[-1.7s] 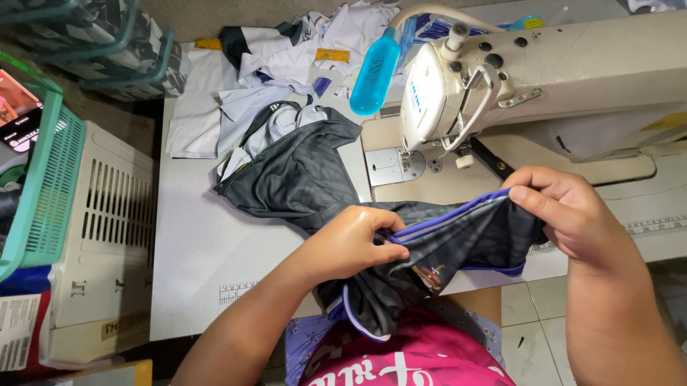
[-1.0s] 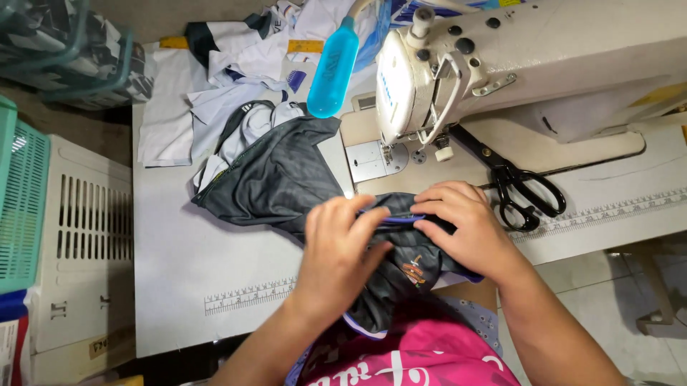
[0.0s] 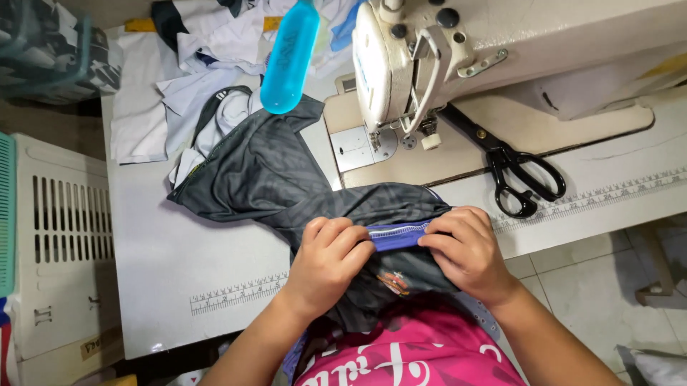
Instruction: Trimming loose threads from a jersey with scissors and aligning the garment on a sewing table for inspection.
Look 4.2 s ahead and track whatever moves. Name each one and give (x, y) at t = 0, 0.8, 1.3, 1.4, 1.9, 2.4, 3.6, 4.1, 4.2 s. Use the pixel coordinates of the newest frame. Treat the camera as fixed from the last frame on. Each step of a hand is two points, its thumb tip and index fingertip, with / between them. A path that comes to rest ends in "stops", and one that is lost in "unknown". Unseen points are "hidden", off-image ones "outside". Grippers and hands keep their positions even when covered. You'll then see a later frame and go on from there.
dark grey jersey with purple trim: (322, 204) (328, 204) (326, 200) (326, 199) (314, 205) (314, 205) (312, 217) (321, 205) (321, 202)
black tailor scissors: (499, 153) (499, 153) (499, 153) (502, 150) (508, 175) (499, 255) (547, 156) (529, 149) (529, 149)
left hand: (368, 241)/(370, 246) (392, 227)/(389, 229) (381, 220)/(379, 223) (379, 220)/(379, 224) (370, 220)/(370, 223) (373, 221)/(371, 228) (246, 241)/(227, 229) (349, 240)/(351, 235) (349, 228)/(352, 225)
right hand: (428, 237)/(421, 241) (426, 238)/(420, 242) (519, 196)/(518, 176) (519, 200)/(527, 170) (540, 228)/(540, 203) (536, 304)/(540, 269) (544, 204)/(575, 186) (492, 203)/(494, 178) (416, 239)/(413, 209)

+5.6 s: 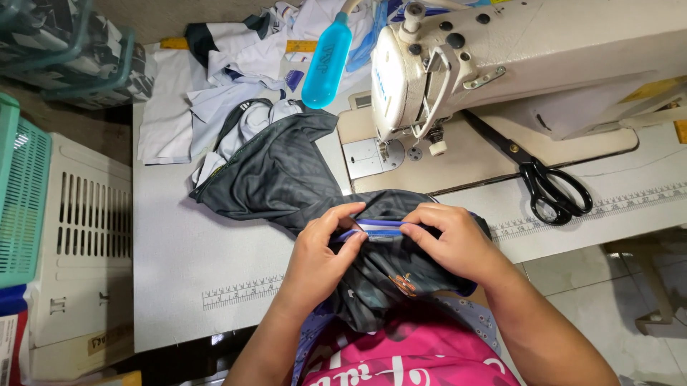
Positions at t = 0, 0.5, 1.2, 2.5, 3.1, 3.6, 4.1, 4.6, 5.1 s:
dark grey jersey with purple trim: (331, 202) (331, 203) (342, 224) (321, 223) (323, 223) (310, 233) (307, 240) (356, 224) (360, 247)
left hand: (363, 236)/(362, 204) (371, 238)/(370, 215) outside/(330, 371) (282, 262)/(287, 262) (287, 268)/(294, 268) (367, 344)/(352, 333) (191, 279)/(173, 280) unknown
right hand: (405, 225)/(401, 230) (407, 222)/(404, 223) (483, 287)/(471, 285) (422, 231)/(413, 229) (397, 254)/(388, 237) (377, 232)/(355, 227) (466, 214)/(452, 185) outside unknown

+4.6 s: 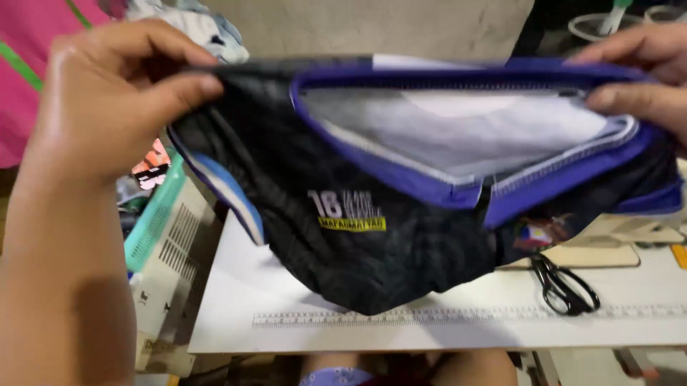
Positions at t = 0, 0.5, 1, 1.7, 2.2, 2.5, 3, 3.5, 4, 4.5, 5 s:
dark grey jersey with purple trim: (403, 220) (399, 249) (395, 272) (396, 305) (389, 302) (387, 295) stops

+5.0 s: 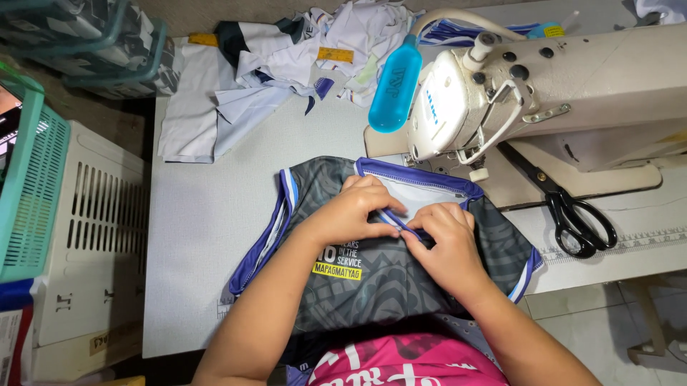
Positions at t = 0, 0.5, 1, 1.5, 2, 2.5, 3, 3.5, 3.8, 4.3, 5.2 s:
left hand: (399, 230)/(398, 214) (387, 228)/(384, 222) (389, 227)/(385, 224) (387, 226)/(384, 223) (387, 225)/(383, 223) (385, 226)/(385, 223) (382, 227)/(382, 222) (384, 226)/(381, 221) (384, 226)/(380, 222) (392, 223)/(393, 214) (390, 213)/(408, 202)
right hand: (406, 236)/(410, 232) (405, 233)/(406, 231) (402, 227)/(405, 229) (403, 230)/(405, 229) (408, 225)/(413, 224) (398, 228)/(403, 229) (405, 227)/(410, 226) (424, 228)/(428, 225) (401, 231)/(400, 217) (424, 215)/(427, 211) (401, 228)/(404, 226)

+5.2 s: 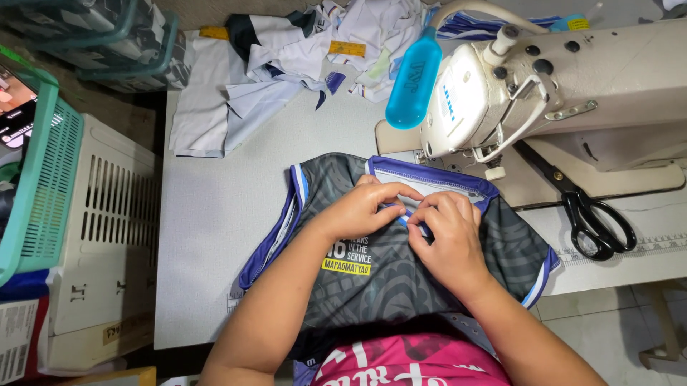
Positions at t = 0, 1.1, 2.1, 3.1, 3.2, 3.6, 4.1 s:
left hand: (402, 210)/(421, 199) (402, 209)/(419, 195) (401, 207)/(416, 200) (412, 255)/(426, 243) (412, 241)/(419, 240) (396, 200)/(408, 205) (388, 192)/(400, 198)
right hand: (413, 226)/(417, 223) (442, 223)/(440, 217) (516, 220)/(512, 224) (464, 235)/(465, 237) (463, 239)/(463, 241) (508, 228)/(500, 222) (471, 215)/(469, 211)

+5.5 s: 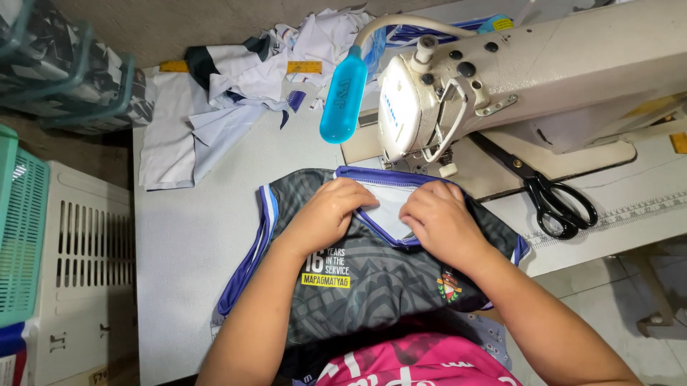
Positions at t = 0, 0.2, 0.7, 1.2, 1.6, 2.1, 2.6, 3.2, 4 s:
left hand: (352, 206)/(375, 206) (345, 201)/(369, 198) (265, 155)/(209, 136) (380, 227)/(382, 204) (383, 229)/(378, 224) (389, 242)/(386, 228) (382, 229)/(382, 224) (386, 234)/(383, 226) (375, 220)/(378, 216)
right hand: (406, 217)/(409, 216) (473, 197)/(470, 196) (560, 198)/(543, 192) (420, 222)/(416, 215) (403, 247)/(399, 221) (404, 241)/(393, 218) (407, 250)/(406, 231) (399, 241)/(400, 235) (494, 208)/(491, 204)

